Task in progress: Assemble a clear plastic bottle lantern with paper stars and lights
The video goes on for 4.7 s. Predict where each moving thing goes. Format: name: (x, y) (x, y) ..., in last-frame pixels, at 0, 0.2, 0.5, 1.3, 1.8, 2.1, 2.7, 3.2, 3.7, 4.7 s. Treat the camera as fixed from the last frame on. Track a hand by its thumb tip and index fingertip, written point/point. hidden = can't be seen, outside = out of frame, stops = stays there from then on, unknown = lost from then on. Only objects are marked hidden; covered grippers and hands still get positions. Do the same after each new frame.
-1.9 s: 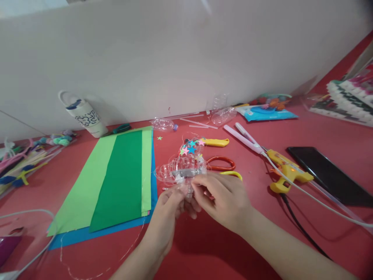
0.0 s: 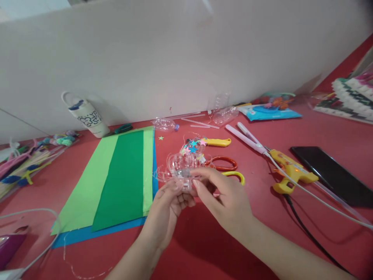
left hand: (182, 182)/(190, 184) (185, 182)/(188, 183) (185, 183)/(186, 181) (185, 182)/(193, 191) (185, 182)/(191, 191) (184, 183)/(191, 187) (182, 182)/(187, 185) (183, 183)/(191, 186) (186, 183)/(191, 186) (185, 184)/(190, 195)
right hand: (197, 182)/(190, 176) (198, 180)/(193, 177) (198, 177)/(195, 176) (198, 183)/(192, 187) (196, 184)/(189, 186) (197, 184)/(193, 184) (193, 191)/(187, 190) (197, 184)/(188, 177) (197, 179)/(193, 178) (194, 186)/(189, 190)

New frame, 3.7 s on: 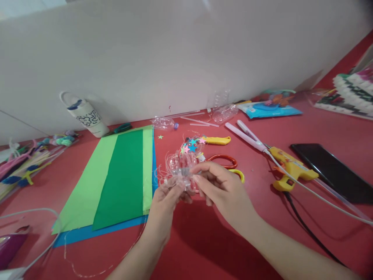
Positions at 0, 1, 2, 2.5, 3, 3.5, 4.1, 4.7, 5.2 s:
clear plastic bottle top cut into curled strips: (183, 173) (184, 177) (183, 174) (182, 174) (182, 174) (180, 175) (172, 175) (169, 170) (169, 172)
left hand: (185, 182)/(191, 184) (185, 182)/(190, 193) (180, 181)/(190, 189) (181, 181)/(190, 187) (182, 182)/(189, 185) (181, 182)/(186, 180) (173, 179)/(175, 169) (169, 173)/(167, 165) (165, 173)/(168, 165)
right hand: (197, 177)/(192, 176) (193, 184)/(188, 188) (198, 183)/(188, 178) (198, 181)/(190, 176) (199, 176)/(191, 168) (204, 179)/(202, 179) (217, 176)/(214, 171) (216, 178)/(206, 169) (213, 165)/(206, 166)

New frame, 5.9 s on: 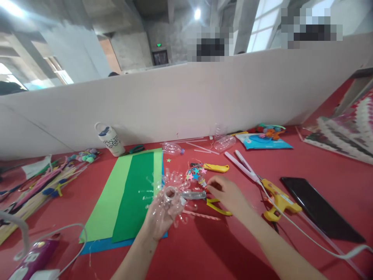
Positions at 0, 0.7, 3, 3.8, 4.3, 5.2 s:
clear plastic bottle top cut into curled strips: (171, 194) (178, 208) (174, 203) (169, 199) (170, 200) (172, 201)
left hand: (169, 187)/(172, 195) (180, 195)/(180, 208) (174, 195)/(176, 199) (170, 191)/(170, 194) (172, 196)/(172, 194) (171, 192)/(176, 194)
right hand: (206, 185)/(210, 188) (189, 178)/(174, 182) (188, 190)/(178, 182) (208, 163)/(206, 165) (202, 181)/(199, 158) (194, 186)/(190, 190)

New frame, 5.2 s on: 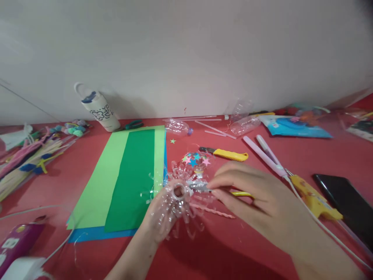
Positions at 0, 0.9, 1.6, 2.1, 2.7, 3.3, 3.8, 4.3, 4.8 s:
clear plastic bottle top cut into curled strips: (178, 194) (182, 182) (183, 185) (186, 187) (188, 188) (189, 189) (189, 189) (186, 187) (185, 187)
left hand: (176, 184)/(182, 186) (182, 189)/(176, 185) (185, 192)/(176, 185) (191, 198)/(180, 189) (191, 197)/(180, 189) (192, 200)/(180, 189) (192, 201)/(179, 188) (187, 198)/(175, 188) (189, 200)/(178, 186)
right hand: (217, 186)/(211, 193) (216, 198)/(205, 208) (203, 186)/(196, 190) (200, 189)/(199, 196) (202, 187)/(200, 196) (203, 188)/(202, 198) (200, 188)/(198, 197) (206, 190)/(198, 183) (222, 184)/(217, 193)

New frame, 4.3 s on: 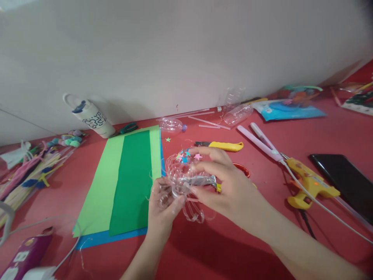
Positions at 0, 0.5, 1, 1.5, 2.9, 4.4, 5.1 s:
clear plastic bottle top cut into curled strips: (181, 184) (180, 183) (178, 189) (180, 188) (181, 172) (183, 179) (185, 177)
left hand: (183, 194)/(171, 185) (184, 195)/(173, 184) (184, 198)/(170, 184) (183, 199)/(176, 183) (179, 180)/(180, 173) (184, 185)/(177, 177) (186, 187)/(177, 178)
right hand: (199, 184)/(190, 178) (211, 176)/(206, 185) (218, 200)/(185, 206) (222, 181)/(206, 186) (206, 188)/(191, 191) (198, 180)/(195, 187) (199, 179)/(195, 186)

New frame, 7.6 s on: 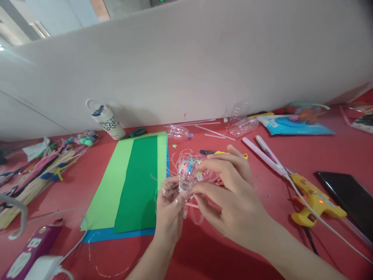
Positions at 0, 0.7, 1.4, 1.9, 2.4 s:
right hand: (202, 190)/(198, 195) (199, 188)/(195, 192) (207, 189)/(200, 191) (230, 185)/(216, 188) (204, 188)/(197, 192)

